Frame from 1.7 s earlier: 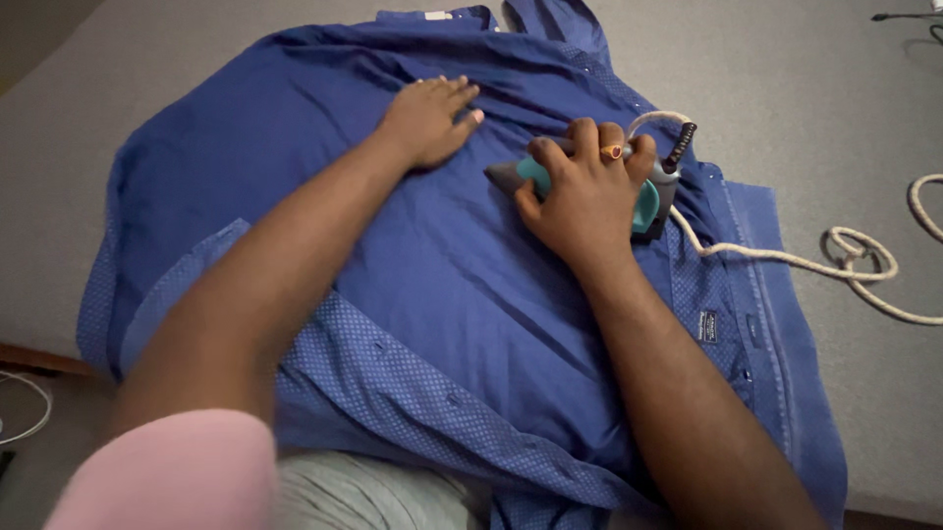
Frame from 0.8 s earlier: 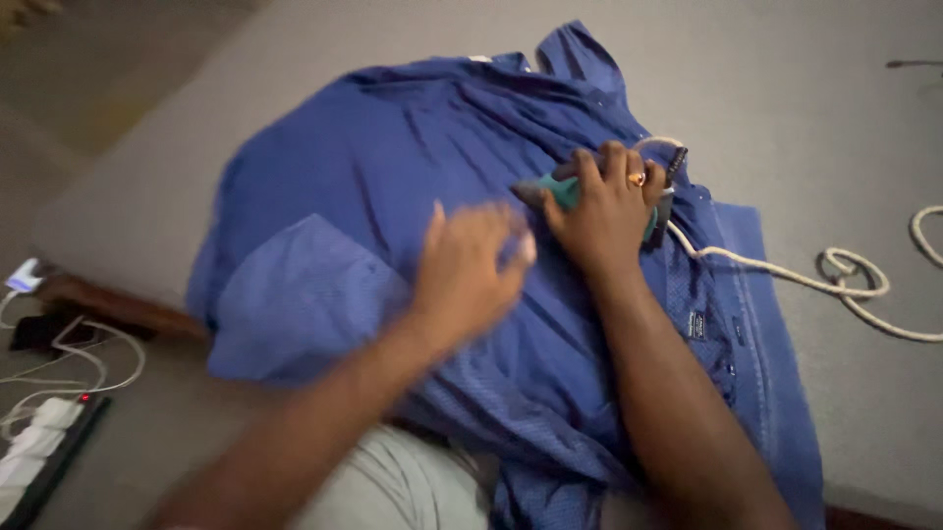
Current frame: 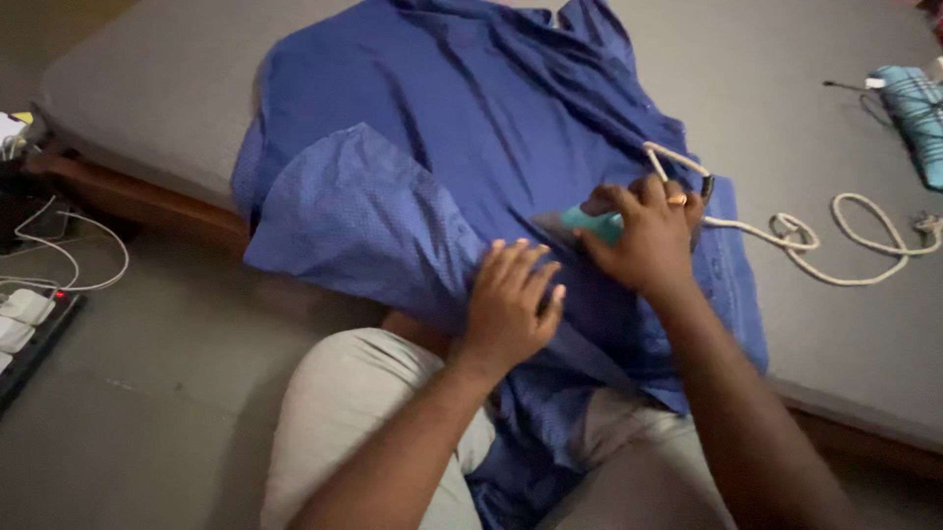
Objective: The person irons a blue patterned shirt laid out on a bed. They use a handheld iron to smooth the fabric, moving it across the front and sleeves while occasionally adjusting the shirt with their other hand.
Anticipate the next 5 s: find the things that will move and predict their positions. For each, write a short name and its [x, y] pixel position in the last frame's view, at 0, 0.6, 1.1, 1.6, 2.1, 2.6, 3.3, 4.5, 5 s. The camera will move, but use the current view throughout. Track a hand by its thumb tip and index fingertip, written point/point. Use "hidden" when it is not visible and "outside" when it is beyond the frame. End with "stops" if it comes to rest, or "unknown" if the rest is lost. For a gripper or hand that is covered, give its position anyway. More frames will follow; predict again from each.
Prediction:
teal and grey corded iron: [619, 225] [548, 94] [578, 141] [630, 225] [589, 198] [523, 87] [575, 186] [505, 81] [533, 128]
blue patterned shirt: [471, 191] [457, 182] [464, 176] [468, 198] [446, 186] [453, 175] [444, 194] [455, 188] [456, 179]
left hand: [560, 289]/[551, 261] [560, 293]/[552, 270] [561, 289]/[554, 273] [556, 300]/[557, 282] [560, 304]/[556, 287] [568, 319]/[563, 306] [567, 317]/[563, 299] [574, 354]/[573, 325] [569, 336]/[579, 310]
right hand: [581, 237]/[595, 202] [514, 93]/[529, 62] [545, 145]/[559, 116] [594, 235]/[604, 196] [553, 210]/[562, 176] [479, 82]/[503, 59] [545, 204]/[550, 166] [461, 77]/[490, 40] [496, 137]/[509, 104]

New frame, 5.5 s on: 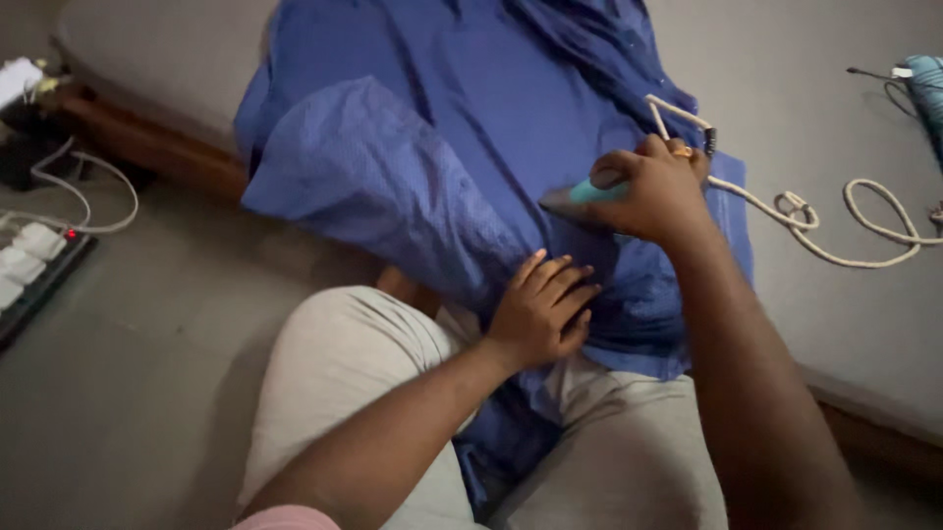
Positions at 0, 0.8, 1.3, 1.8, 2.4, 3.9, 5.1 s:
teal and grey corded iron: [622, 199] [564, 50] [570, 86] [607, 204] [550, 107] [590, 170] [618, 167]
blue patterned shirt: [471, 162] [462, 160] [458, 156] [464, 161] [449, 151] [444, 145] [458, 148]
left hand: [587, 314]/[594, 287] [598, 357]/[610, 324] [599, 343]/[622, 308] [596, 345]/[621, 307] [604, 350]/[609, 332] [586, 344]/[604, 317] [595, 358]/[618, 331]
right hand: [584, 215]/[602, 178] [521, 43]/[548, 13] [529, 93]/[553, 58] [567, 225]/[581, 183] [516, 117]/[526, 80] [548, 179]/[567, 144] [557, 168]/[596, 143]

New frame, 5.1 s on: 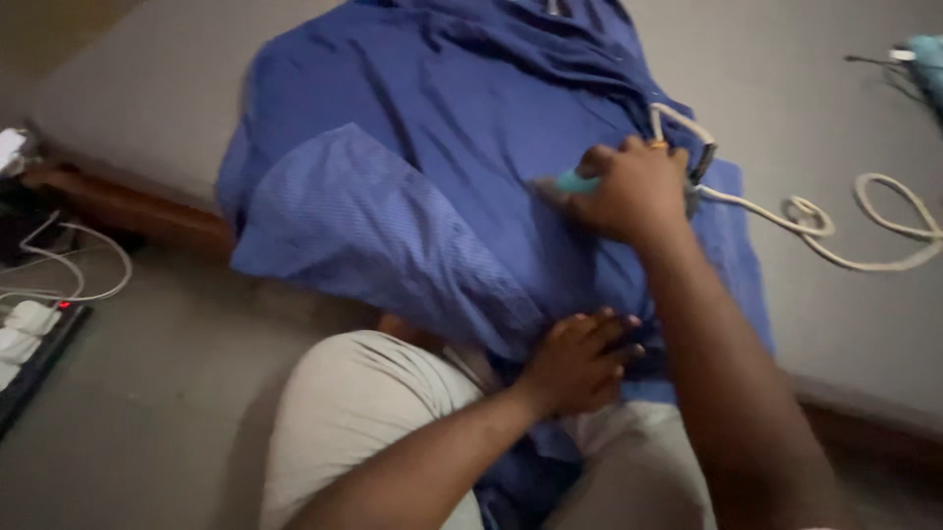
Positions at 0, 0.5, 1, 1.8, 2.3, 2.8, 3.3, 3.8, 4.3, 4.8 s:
teal and grey corded iron: [614, 191] [607, 201] [597, 78] [607, 221] [607, 132] [582, 98] [652, 250] [629, 142] [624, 103] [633, 232]
left hand: [618, 378]/[637, 350] [616, 370]/[632, 341] [615, 398]/[631, 365] [583, 341]/[595, 314] [439, 82]/[407, 26] [431, 81]/[401, 25] [427, 86]/[397, 33] [425, 79]/[401, 29] [427, 74]/[404, 18] [416, 76]/[402, 50]
right hand: [555, 200]/[590, 170] [561, 208]/[579, 170] [543, 74]/[580, 39] [566, 235]/[577, 197] [554, 134]/[579, 98] [523, 93]/[560, 64] [600, 253]/[615, 225] [566, 128]/[606, 105] [560, 92]/[603, 71] [581, 238]/[600, 207]

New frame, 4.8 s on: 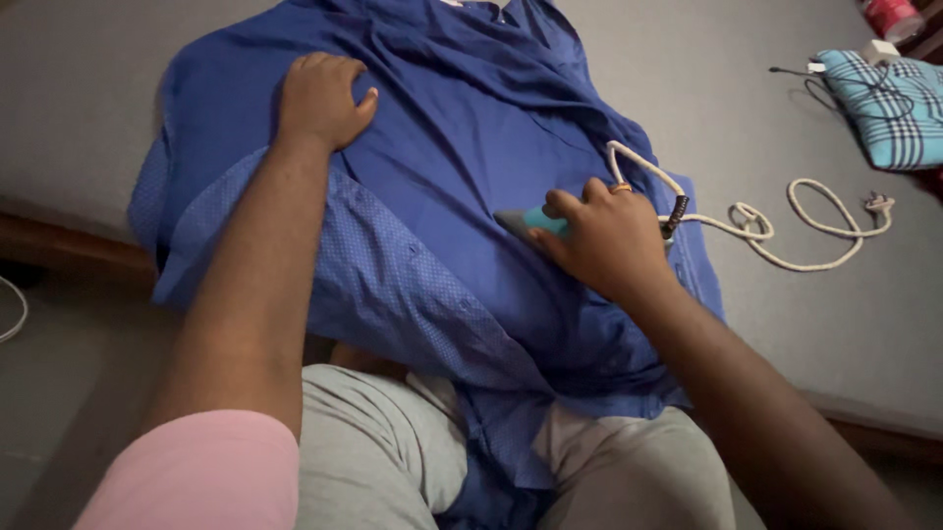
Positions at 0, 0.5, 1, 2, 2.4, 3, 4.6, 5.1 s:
teal and grey corded iron: [585, 227] [522, 118] [521, 129] [562, 136] [573, 173] [592, 240] [595, 236] [581, 184]
blue patterned shirt: [413, 206] [426, 200] [424, 202] [414, 203] [429, 204] [417, 201] [432, 194] [424, 217]
left hand: [375, 93]/[361, 69] [379, 83]/[364, 57] [383, 92]/[367, 56] [370, 90]/[349, 101] [370, 93]/[350, 98] [371, 96]/[354, 100] [385, 127]/[360, 124] [365, 115]/[348, 131]
right hand: [534, 235]/[552, 204] [459, 103]/[499, 84] [461, 133]/[490, 112] [499, 113]/[538, 102] unknown

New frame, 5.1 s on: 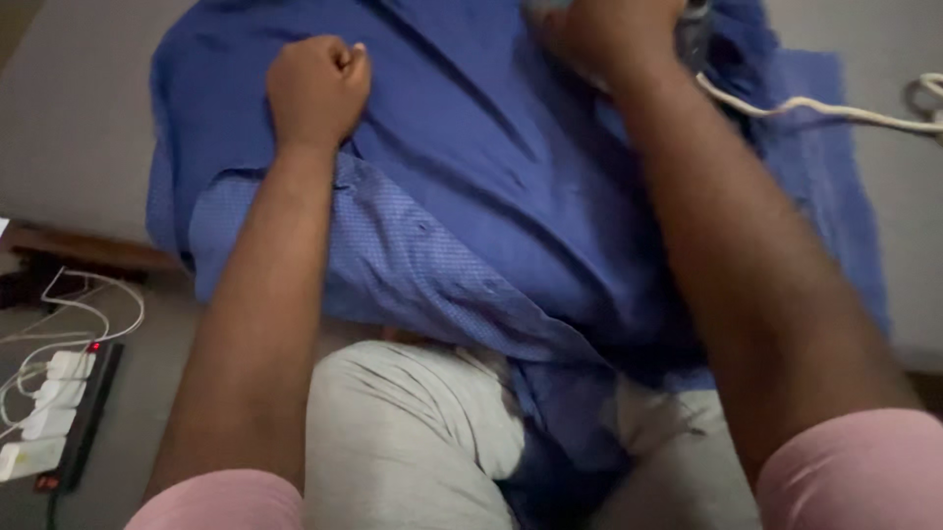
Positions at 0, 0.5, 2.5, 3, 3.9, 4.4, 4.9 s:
teal and grey corded iron: [638, 91] [618, 29] [650, 150] [658, 150] [672, 151] [644, 93] [618, 40]
blue patterned shirt: [449, 162] [445, 153] [442, 136] [446, 160] [450, 138] [451, 167] [441, 151]
left hand: [359, 49]/[344, 72] [356, 37]/[342, 60] [369, 42]/[353, 62] [372, 35]/[342, 69] [380, 60]/[368, 62] [372, 59]/[363, 67] [374, 44]/[358, 54]

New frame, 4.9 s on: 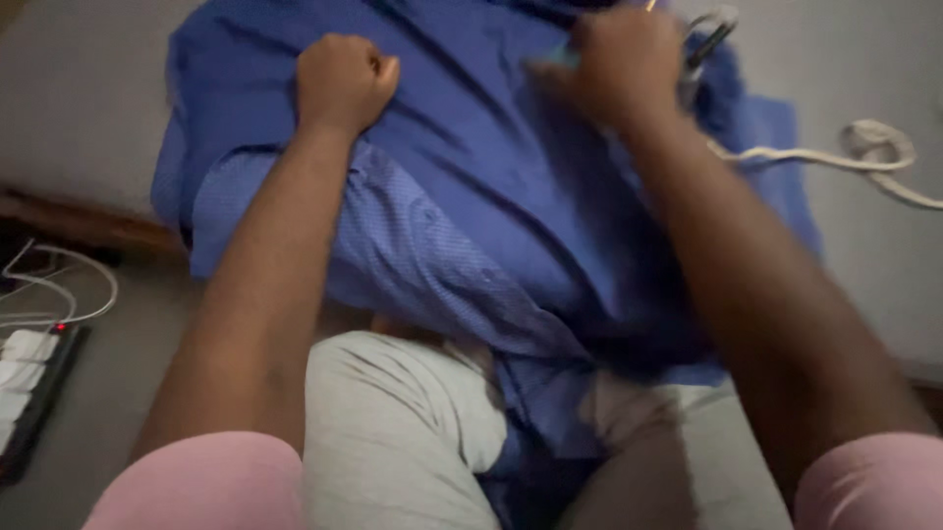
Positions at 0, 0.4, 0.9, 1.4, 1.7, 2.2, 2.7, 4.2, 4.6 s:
teal and grey corded iron: [611, 77] [615, 162] [568, 114] [527, 72] [597, 160] [599, 108] [601, 61] [538, 54] [609, 204]
blue patterned shirt: [442, 162] [445, 160] [461, 172] [450, 170] [445, 163] [461, 171] [455, 167] [489, 180] [466, 173]
left hand: [390, 57]/[374, 64] [391, 57]/[376, 64] [402, 39]/[388, 53] [395, 47]/[382, 55] [395, 56]/[379, 63] [392, 51]/[377, 62] [397, 58]/[383, 69] [431, 60]/[410, 68] [413, 66]/[396, 72]
right hand: [531, 73]/[581, 42] [551, 171]/[578, 139] unknown

